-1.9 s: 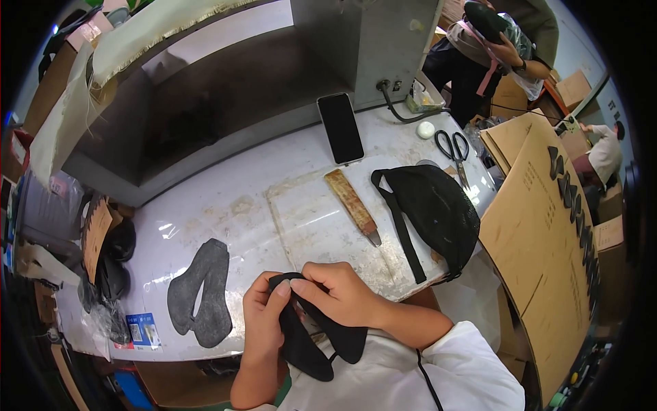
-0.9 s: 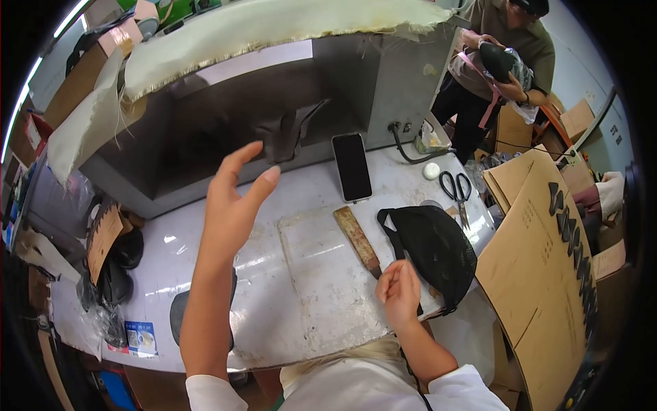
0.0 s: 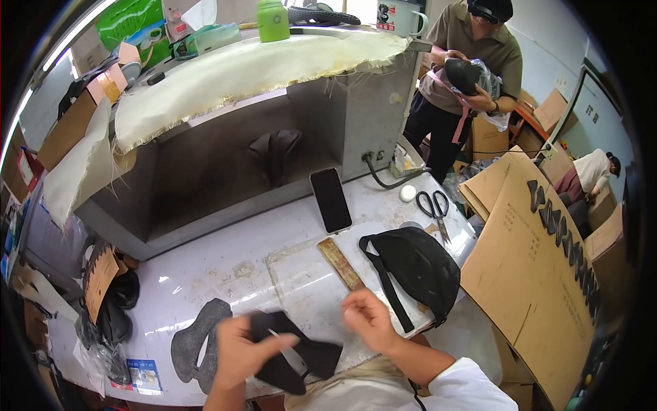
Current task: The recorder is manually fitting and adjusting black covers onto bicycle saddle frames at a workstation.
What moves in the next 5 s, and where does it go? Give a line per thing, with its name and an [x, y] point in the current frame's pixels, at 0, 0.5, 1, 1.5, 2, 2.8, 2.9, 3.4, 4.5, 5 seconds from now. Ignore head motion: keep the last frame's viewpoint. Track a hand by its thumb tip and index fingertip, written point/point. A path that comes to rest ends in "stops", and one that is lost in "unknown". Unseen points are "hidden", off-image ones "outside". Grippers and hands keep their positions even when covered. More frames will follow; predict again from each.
black covered bicycle saddle: [293, 352] [321, 386] [321, 375] [324, 372] [328, 377] [300, 372] [297, 369] [310, 372] [295, 382] [283, 384]
left hand: [287, 340]/[275, 331] [325, 380]/[319, 367] [302, 360]/[298, 356] [295, 357]/[292, 345] [297, 351]/[294, 342] [270, 345]/[268, 336] [259, 344]/[258, 333] [284, 356]/[283, 343] [293, 347]/[301, 360] [288, 353]/[290, 368]
right hand: [340, 319]/[341, 309] [312, 363]/[330, 365] [307, 346]/[314, 351] [304, 349]/[316, 356] [311, 353]/[312, 367] [320, 388]/[334, 391] [328, 394]/[336, 395] [307, 366]/[315, 373] [307, 340]/[297, 335] [310, 341]/[305, 326]

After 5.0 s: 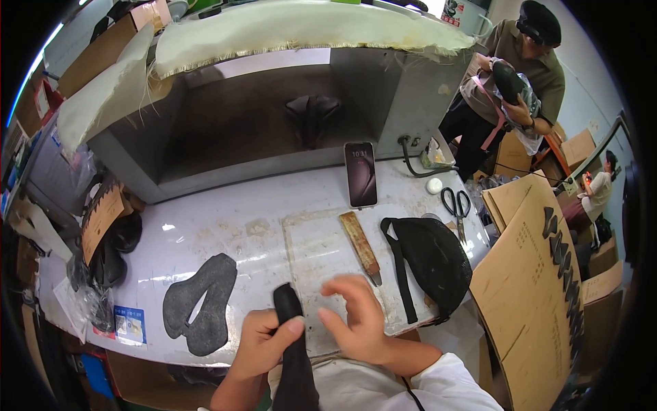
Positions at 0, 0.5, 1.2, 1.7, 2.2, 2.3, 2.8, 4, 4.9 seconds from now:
black covered bicycle saddle: [295, 354] [292, 327] [303, 304] [309, 320] [282, 330] [274, 337] [280, 363] [282, 344] [304, 337]
left hand: [300, 322]/[298, 338] [281, 308]/[278, 312] [323, 344]/[330, 348] [349, 348]/[336, 352] [310, 345]/[303, 340] [305, 345]/[297, 342] [313, 361]/[305, 351] [286, 319]/[295, 313] [264, 309]/[285, 302]
right hand: [325, 313]/[324, 295] [311, 330]/[290, 306] [317, 314]/[305, 293] [370, 307]/[380, 285] [325, 306]/[332, 269] [318, 318]/[321, 296] [329, 326]/[340, 335] [319, 317]/[324, 333] [343, 303]/[324, 314]

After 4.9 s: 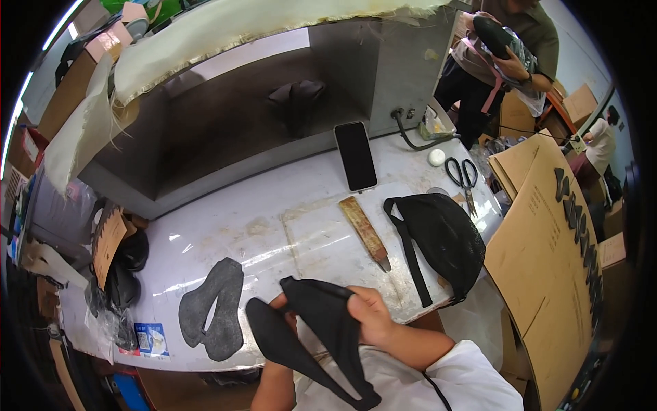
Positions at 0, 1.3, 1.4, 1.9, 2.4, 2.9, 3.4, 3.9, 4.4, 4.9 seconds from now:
black covered bicycle saddle: [313, 334] [344, 319] [334, 319] [345, 313] [338, 323] [332, 340] [328, 339] [324, 341] [312, 327] [302, 334]
left hand: [271, 310]/[293, 300] [326, 318]/[326, 326] [302, 320]/[310, 329] [309, 319]/[315, 333] [304, 329]/[307, 335] [306, 343]/[305, 355] [293, 331]/[303, 345] [288, 326]/[299, 342] [287, 324]/[295, 336] [291, 332]/[303, 333]
right hand: [348, 297]/[331, 310] [335, 339]/[334, 299] [326, 341]/[317, 302] [327, 346]/[318, 309] [330, 343]/[318, 315] [328, 357]/[311, 312] [325, 339]/[314, 294] [322, 346]/[311, 293] [308, 318]/[313, 267] [297, 311]/[299, 273]

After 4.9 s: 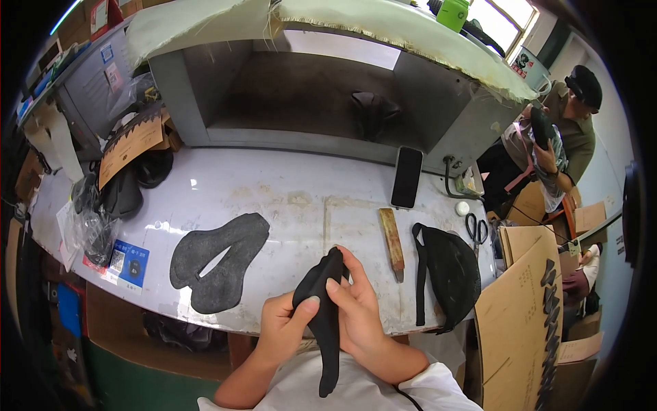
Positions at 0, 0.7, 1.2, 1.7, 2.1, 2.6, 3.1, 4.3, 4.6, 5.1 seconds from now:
black covered bicycle saddle: [323, 308] [327, 324] [239, 352] hidden hidden hidden hidden hidden hidden hidden
black saddle cover with gray backing: [218, 261] [218, 261] [218, 261] [218, 261] [212, 260] [238, 270] [245, 283] [261, 285] [267, 285] [266, 287]
left hand: [316, 302]/[321, 309] [258, 308]/[272, 308] [229, 367]/[250, 379] [174, 335]/[165, 330] [255, 250]/[254, 249] [233, 285]/[229, 283] [246, 298]/[244, 297] [256, 294]/[258, 295] [264, 293]/[269, 294] [271, 290]/[275, 298]
right hand: [333, 282]/[338, 250] [395, 262]/[347, 275] [344, 326]/[290, 288] [362, 312]/[324, 285] [372, 320]/[337, 289] [272, 282]/[268, 262] [270, 298]/[270, 285] [292, 287]/[295, 283] [287, 295]/[293, 286] [299, 293]/[300, 289]

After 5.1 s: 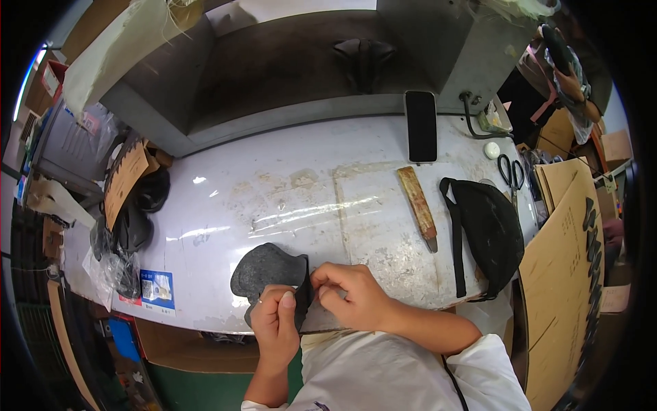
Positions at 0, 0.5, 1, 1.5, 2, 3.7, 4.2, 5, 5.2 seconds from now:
black saddle cover with gray backing: [285, 288] [289, 281] [343, 258] [342, 273] [340, 287] [216, 274] [222, 379] [418, 328] [374, 301]
black saddle cover with gray backing: hidden hidden hidden hidden hidden [265, 232] [255, 262] [245, 262] [245, 262]
black bicycle saddle frame: hidden hidden [598, 218] [598, 218] [603, 212] [347, 275] stops
left hand: [287, 295]/[295, 300] [310, 295]/[308, 293] [337, 293]/[333, 282] [278, 277]/[263, 265] [333, 295]/[335, 284] [196, 306]/[194, 301] [216, 377]/[221, 378] [348, 337]/[337, 300] [337, 327]/[330, 304]
right hand: [317, 293]/[318, 287] [329, 277]/[331, 284] [398, 275]/[396, 264] [582, 236]/[582, 235] [591, 215]/[588, 219] [280, 214]/[287, 216] [285, 229]/[288, 216] [473, 349]/[461, 333] [438, 297]/[441, 297]

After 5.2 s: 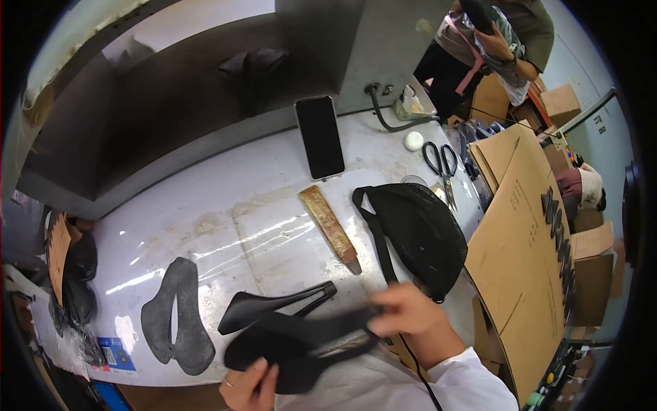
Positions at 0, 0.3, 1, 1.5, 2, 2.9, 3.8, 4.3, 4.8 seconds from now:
black saddle cover with gray backing: [298, 344] [274, 321] [270, 319] [269, 334] [277, 382] [354, 397] [393, 378] [383, 384] [381, 376]
black bicycle saddle frame: [272, 307] [272, 307] [280, 318] [276, 338] [289, 348] [384, 351] [405, 306] [406, 318] [388, 319]
left hand: [273, 370]/[257, 353] [263, 354]/[234, 324] [254, 347]/[211, 323] [225, 353]/[211, 335] outside [267, 374]/[266, 366] [288, 376]/[291, 366] [302, 383]/[303, 374] [301, 380]/[307, 363]
right hand: [368, 327]/[374, 323] [332, 293]/[350, 295] [326, 292]/[338, 290] [327, 300]/[331, 306] [304, 329]/[283, 308] [346, 338]/[323, 313] [328, 369]/[312, 361] [323, 377]/[327, 371] [318, 379]/[322, 369]

